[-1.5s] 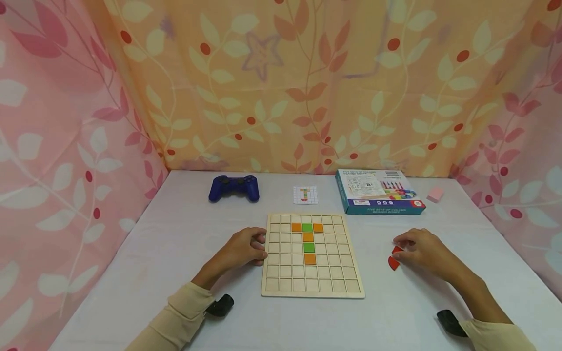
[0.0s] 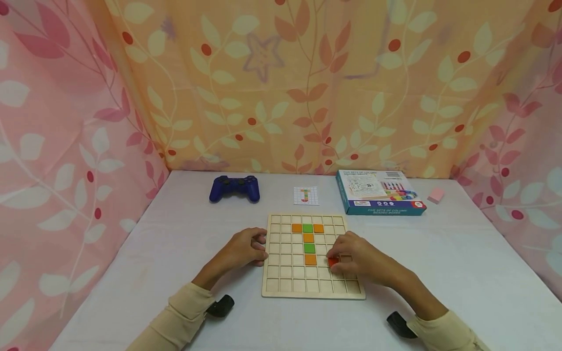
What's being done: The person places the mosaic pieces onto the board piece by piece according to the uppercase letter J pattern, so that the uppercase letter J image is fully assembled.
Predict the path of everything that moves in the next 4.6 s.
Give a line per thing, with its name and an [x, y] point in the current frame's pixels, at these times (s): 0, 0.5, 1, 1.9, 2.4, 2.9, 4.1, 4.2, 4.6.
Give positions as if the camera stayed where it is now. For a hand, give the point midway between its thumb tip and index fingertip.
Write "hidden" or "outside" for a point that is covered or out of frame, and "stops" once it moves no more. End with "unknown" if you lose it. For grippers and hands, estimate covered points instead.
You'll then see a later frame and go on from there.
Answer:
red quarter-circle mosaic piece: [333, 262] [314, 270] stops
red quarter-circle mosaic piece: [394, 263] [394, 263] [394, 263] [394, 263] [394, 263] [394, 263] [377, 259] [370, 258] [337, 261]
right hand: [327, 267] [308, 275] [307, 274] [325, 268] [362, 264] [383, 266] [373, 262] [366, 261] [333, 264]

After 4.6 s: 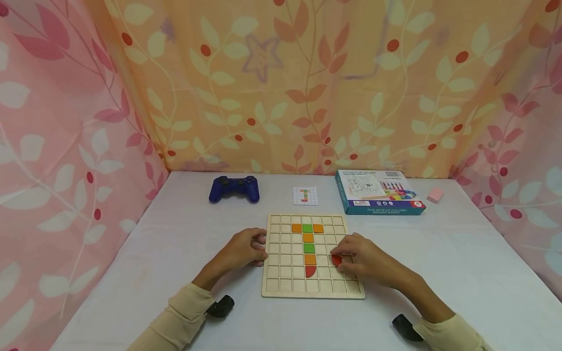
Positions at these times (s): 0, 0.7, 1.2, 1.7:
red quarter-circle mosaic piece: [336, 260] [303, 269] [299, 270] [298, 270]
right hand: [332, 264] [299, 273] [294, 275] [293, 275]

